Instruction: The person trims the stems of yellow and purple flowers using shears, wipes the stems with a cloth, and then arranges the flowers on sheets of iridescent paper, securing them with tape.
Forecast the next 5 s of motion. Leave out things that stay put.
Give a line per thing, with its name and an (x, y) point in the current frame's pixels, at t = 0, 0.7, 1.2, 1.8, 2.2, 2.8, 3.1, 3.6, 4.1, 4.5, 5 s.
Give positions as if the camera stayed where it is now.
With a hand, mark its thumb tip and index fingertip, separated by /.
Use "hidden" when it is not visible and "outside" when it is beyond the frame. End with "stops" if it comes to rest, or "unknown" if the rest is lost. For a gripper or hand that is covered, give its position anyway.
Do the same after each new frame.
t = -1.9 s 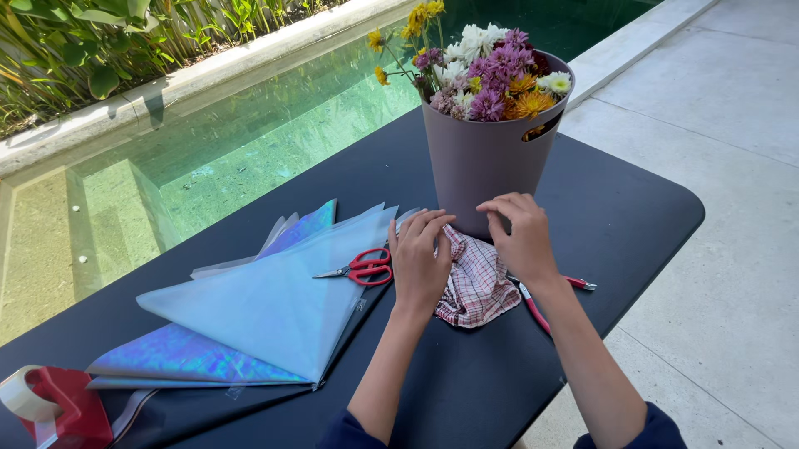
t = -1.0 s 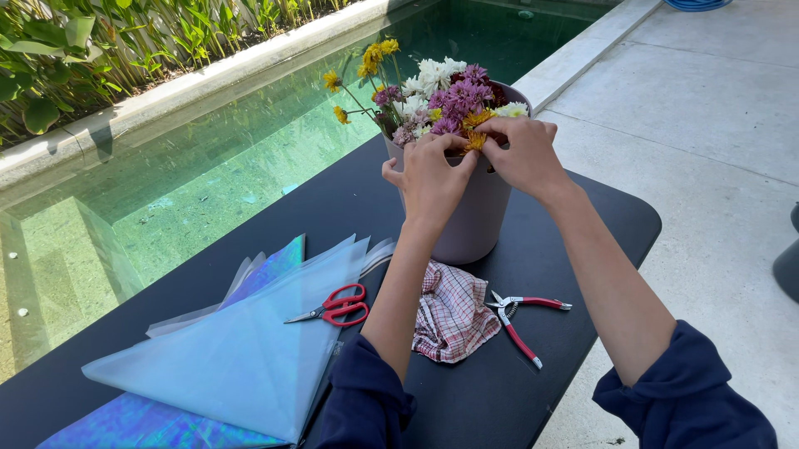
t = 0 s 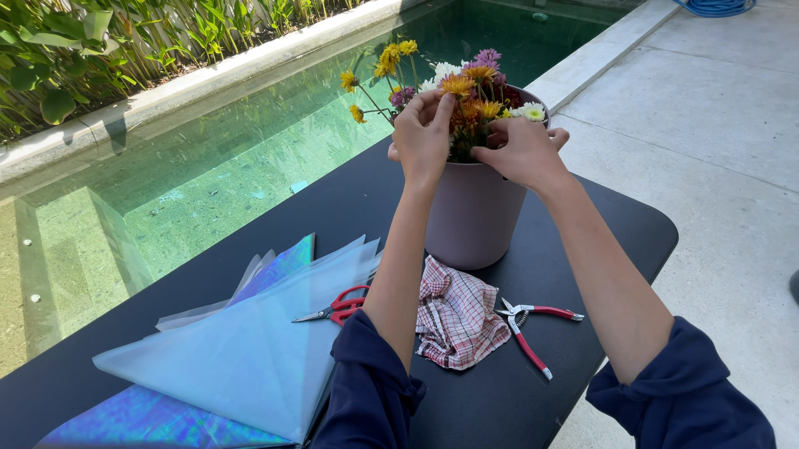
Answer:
orange chrysanthemum stem: (469, 102) (429, 94) (342, 183) (414, 354) (490, 405) (517, 422) (535, 422) (534, 422) (527, 422) (520, 419) (397, 407)
left hand: (449, 92)/(448, 94) (478, 128)/(469, 129) (405, 165)/(363, 144) (453, 357)/(456, 339) (509, 406)/(521, 404) (538, 425)/(545, 422) (556, 425)/(562, 422) (558, 426)/(562, 426) (551, 426)/(556, 427) (543, 420)/(551, 422) (415, 399)/(421, 390)
right hand: (472, 149)/(484, 136) (462, 112)/(464, 80) (477, 167)/(476, 138) (550, 376)/(553, 376) outside outside outside outside outside outside (532, 380)/(532, 356)

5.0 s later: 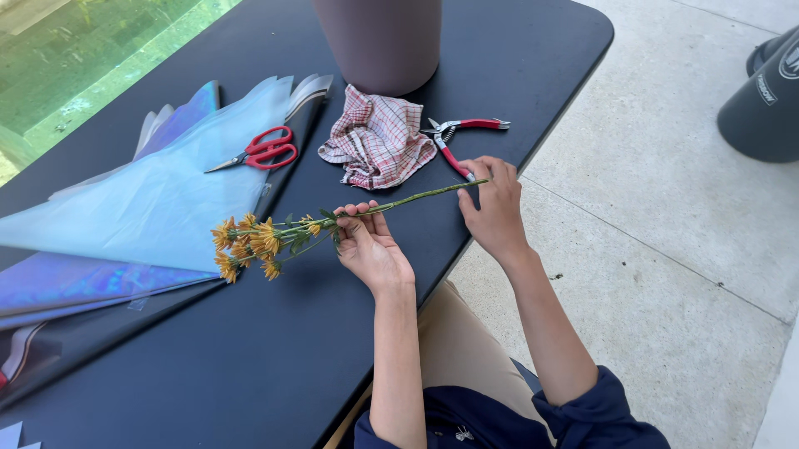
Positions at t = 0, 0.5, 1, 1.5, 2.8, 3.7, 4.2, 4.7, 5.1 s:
orange chrysanthemum stem: (321, 224) (284, 243) (305, 241) (298, 204) (341, 216) (366, 211) (384, 212) (262, 224) (167, 228)
red-handled pruning shears: (452, 137) (464, 153) (509, 213) (513, 215) (515, 251) (540, 260) (551, 262) (474, 195) (458, 175)
left hand: (338, 216)/(344, 208) (299, 234)/(303, 226) (321, 234)/(326, 230) (399, 211)/(356, 177) (414, 208)/(413, 215) (442, 208)/(442, 217) (463, 209)/(463, 217) (350, 203)/(349, 206) (268, 206)/(272, 204)
right hand: (459, 192)/(458, 168) (455, 179)/(480, 135) (487, 221)/(485, 205) (474, 221)/(490, 198) (499, 250)/(493, 249) (526, 260)/(521, 258) (539, 258)/(535, 275) (451, 200)/(482, 180) (414, 188)/(428, 138)

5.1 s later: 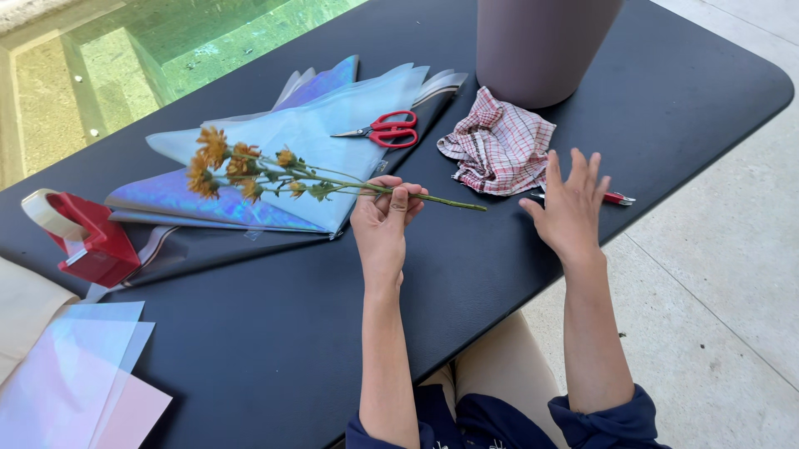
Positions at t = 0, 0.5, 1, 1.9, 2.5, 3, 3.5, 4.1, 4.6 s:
orange chrysanthemum stem: (312, 180) (304, 100) (361, 93) (383, 82) (361, 75) (356, 63) (370, 70) (340, 80) (346, 74)
red and white checked cloth: (497, 143) (484, 118) (400, 205) (429, 208) (441, 236) (440, 226) (437, 245) (457, 249) (431, 253)
left hand: (400, 184)/(400, 183) (391, 143)/(394, 138) (398, 160)/(395, 132) (399, 137)/(414, 142) (386, 128)/(398, 135) (396, 116)/(400, 118) (399, 124)/(409, 120) (364, 113)/(379, 103) (370, 120)/(387, 112)
right hand: (524, 204)/(553, 158) (494, 123)/(501, 116) (390, 173)/(382, 161) (407, 190)/(405, 202) (453, 240)/(454, 247) (479, 255)/(481, 262) (488, 276)/(490, 282) (493, 298)/(494, 301) (439, 262)/(440, 264)

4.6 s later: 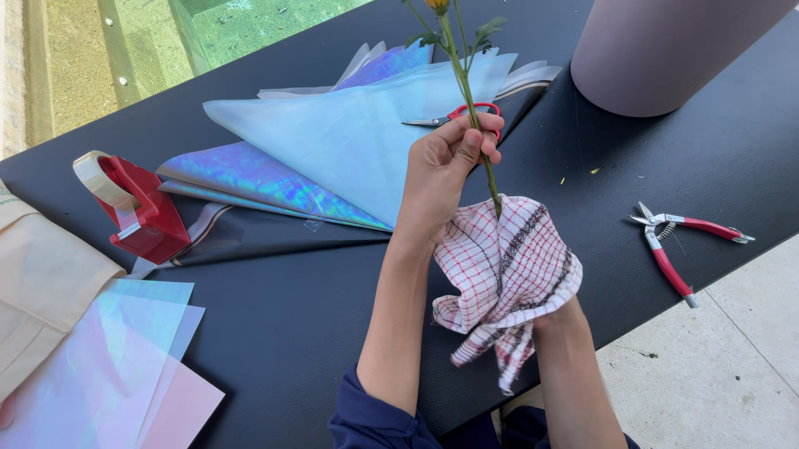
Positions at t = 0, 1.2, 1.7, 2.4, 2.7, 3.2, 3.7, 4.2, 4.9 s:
orange chrysanthemum stem: (458, 69) (506, 66) (494, 75) (467, 82) (462, 87) (276, 85) (255, 100) (307, 91) (339, 124)
red and white checked cloth: (507, 274) (520, 174) (511, 186) (480, 229) (490, 248) (591, 209) (603, 204) stops
red-handled scissors: (459, 120) (459, 120) (459, 120) (459, 120) (459, 120) (459, 120) (459, 120) (459, 120) (494, 149)
left hand: (479, 126)/(496, 117) (501, 163)/(505, 122) (503, 135)/(505, 116) (475, 121)/(491, 120) (476, 125)/(492, 123) (291, 112)/(328, 114) (283, 127)/(314, 128) (338, 110)/(351, 112) (367, 140)/(375, 140)
right hand: (510, 282)/(510, 284) (510, 131)/(500, 137) (508, 140)/(484, 145) (484, 196)/(458, 197) (499, 223)/(478, 227) (601, 209)/(601, 215) (396, 163)/(390, 165) (418, 129)/(414, 102) (484, 154)/(476, 141)

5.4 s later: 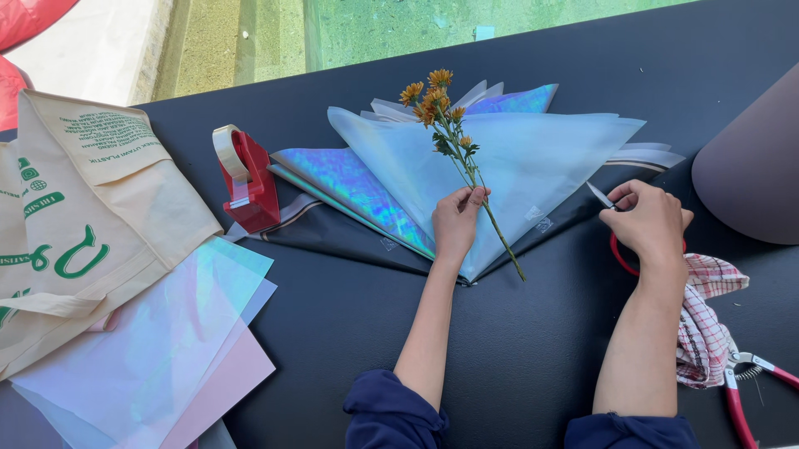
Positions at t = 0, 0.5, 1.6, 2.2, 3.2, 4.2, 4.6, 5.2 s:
orange chrysanthemum stem: (464, 165) (471, 165) (445, 124) (428, 124) (423, 116) stops
red-handled scissors: (624, 227) (633, 203) stops
left hand: (482, 187)/(489, 200) (487, 192)/(492, 208) (411, 202)/(391, 185) (436, 188)/(428, 173) (437, 189)/(432, 183) (501, 176)/(513, 168) (685, 170)/(714, 167) outside
right hand: (607, 214)/(607, 205) (606, 190)/(598, 174) (456, 176)/(452, 181) (435, 170)/(444, 163) (435, 155)/(439, 151) (525, 142)/(517, 139) outside/(790, 132) outside

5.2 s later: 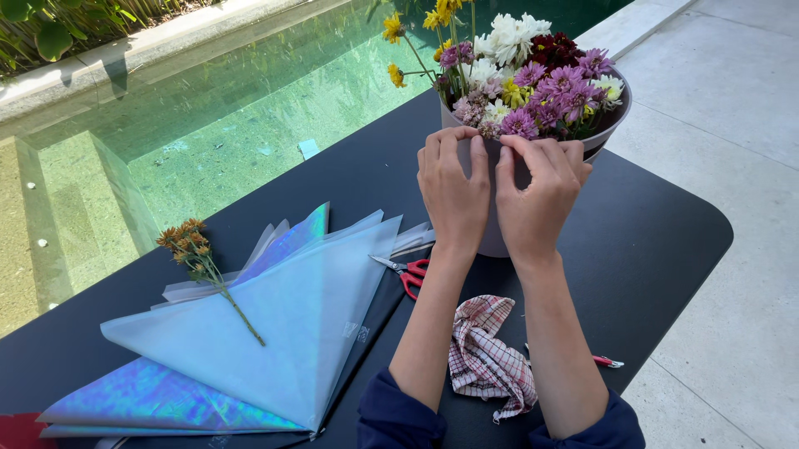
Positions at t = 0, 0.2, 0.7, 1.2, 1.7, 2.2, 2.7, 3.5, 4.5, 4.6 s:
bunch of yellow and purple flowers: (447, 55) (447, 55) (447, 55) (469, 43) (480, 34) (497, 26) (505, 37) (508, 37) (517, 13) (523, 6)
left hand: (477, 140)/(475, 135) (490, 127)/(488, 124) (474, 120)/(474, 104) (481, 113)/(477, 80) (485, 87)/(482, 77) (483, 77)/(474, 71) (522, 84)/(508, 77) (528, 95)/(512, 77) (528, 84)/(522, 79) (510, 77)/(510, 75)
right hand: (507, 146)/(500, 139) (524, 129)/(516, 121) (531, 117)/(534, 88) (487, 115)/(477, 89) (507, 125)/(512, 99) (554, 88)/(554, 79) (513, 106)/(529, 91) (541, 79)/(530, 74) (537, 48)/(543, 46) (546, 47)/(553, 30)

